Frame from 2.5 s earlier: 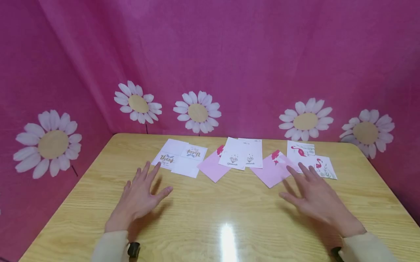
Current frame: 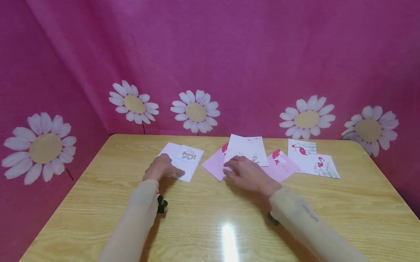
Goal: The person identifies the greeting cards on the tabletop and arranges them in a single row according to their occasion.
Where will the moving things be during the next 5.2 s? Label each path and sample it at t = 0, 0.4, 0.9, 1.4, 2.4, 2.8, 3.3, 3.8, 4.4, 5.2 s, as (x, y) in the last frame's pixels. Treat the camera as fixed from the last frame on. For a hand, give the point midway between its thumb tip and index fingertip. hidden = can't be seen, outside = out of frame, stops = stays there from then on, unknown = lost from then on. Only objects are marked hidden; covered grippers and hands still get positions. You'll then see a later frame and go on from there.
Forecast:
white thank-you card with butterfly: (187, 163) (185, 160) (185, 164) (199, 184) (189, 173) (181, 187) (163, 193) (147, 199) (139, 199) (139, 200)
left hand: (180, 167) (176, 159) (176, 159) (191, 171) (176, 164) (171, 169) (156, 175) (144, 182) (138, 183) (139, 185)
right hand: (226, 169) (226, 168) (220, 163) (214, 159) (210, 172) (197, 171) (182, 176) (165, 185) (159, 185) (160, 187)

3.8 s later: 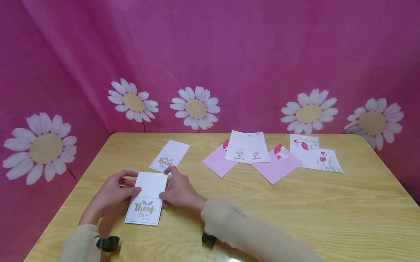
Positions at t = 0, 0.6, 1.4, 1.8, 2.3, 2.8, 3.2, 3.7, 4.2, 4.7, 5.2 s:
white thank-you card with butterfly: (147, 197) (139, 197) (139, 198) (138, 199) (148, 191) stops
white thank-you card with butterfly: (170, 156) (170, 156) (170, 156) (170, 156) (170, 156) (170, 156) (173, 153) (176, 150) (180, 149) (183, 148) (186, 153)
left hand: (145, 180) (139, 182) (141, 184) (141, 184) (149, 170) (165, 154) (169, 153) (172, 153) (174, 148) (175, 150) (176, 153)
right hand: (166, 182) (161, 183) (162, 185) (165, 182) (180, 167) (191, 152) (193, 149) (193, 147) (197, 145) (199, 139) (200, 143)

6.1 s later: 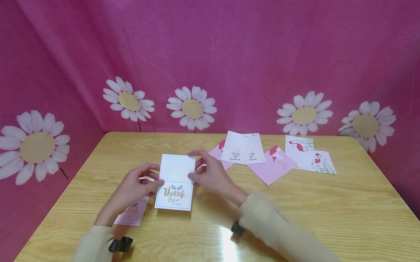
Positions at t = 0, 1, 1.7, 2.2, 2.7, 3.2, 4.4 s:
white thank-you card with butterfly: (133, 211) (133, 211) (133, 211) (133, 211) (133, 211) (138, 198) (112, 195)
white thank-you card with butterfly: (176, 182) (168, 201) (165, 199) (166, 199) (165, 199) (165, 199) (138, 196)
left hand: (168, 174) (153, 193) (154, 193) (155, 193) (155, 193) (155, 194) (130, 190)
right hand: (192, 164) (183, 181) (181, 180) (180, 181) (182, 183) (181, 181) (161, 186)

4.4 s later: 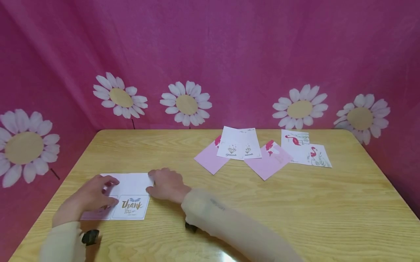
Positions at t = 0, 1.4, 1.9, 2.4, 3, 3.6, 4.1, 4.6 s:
white thank-you card with butterfly: (105, 195) (87, 198) stops
white thank-you card with butterfly: (133, 195) (119, 204) stops
pink unicorn card: (212, 156) (212, 156) (216, 154) (211, 162) (213, 158) (210, 156) (211, 177) (202, 184)
white card with diamond drawing: (230, 143) (231, 142) (241, 143) (244, 146) stops
left hand: (125, 189) (191, 157) (209, 156) (200, 153) (198, 145) (196, 144) (202, 156) (195, 160)
right hand: (157, 185) (228, 156) (238, 156) (234, 151) (229, 153) (229, 159) (222, 153) (216, 162)

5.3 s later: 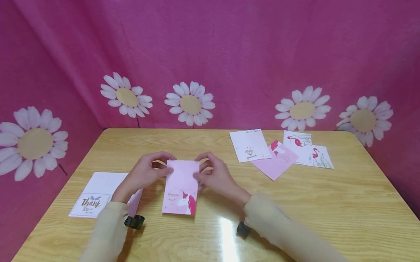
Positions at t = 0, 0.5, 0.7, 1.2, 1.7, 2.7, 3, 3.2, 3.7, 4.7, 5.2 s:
pink unicorn card: (181, 187) (167, 192) (163, 192) (160, 194) (160, 192) (162, 193) (162, 192) (164, 189) stops
left hand: (178, 164) (166, 169) (164, 170) (162, 178) (161, 179) (162, 180) (163, 177) (163, 163) (177, 156) (223, 152) (243, 153)
right hand: (197, 167) (183, 172) (180, 173) (177, 175) (177, 174) (178, 178) (180, 178) (189, 172) (224, 158) (269, 152) (285, 151)

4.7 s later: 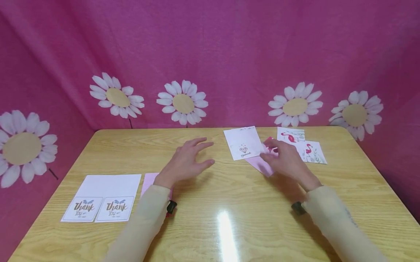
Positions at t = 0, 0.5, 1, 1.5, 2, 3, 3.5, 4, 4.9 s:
pink unicorn card: (262, 161) (262, 161) (269, 157) (276, 155) (277, 156) (258, 160) (243, 168) (229, 176) (202, 188)
white card with diamond drawing: (240, 144) (240, 144) (240, 144) (239, 139) (235, 139) (230, 140) stops
left hand: (216, 151) (237, 151) (251, 154) (255, 153) (264, 148) (247, 150) (234, 153) (218, 156) (193, 171)
right hand: (262, 149) (279, 148) (281, 153) (291, 144) (295, 139) (274, 142) (257, 150) (243, 156) (217, 169)

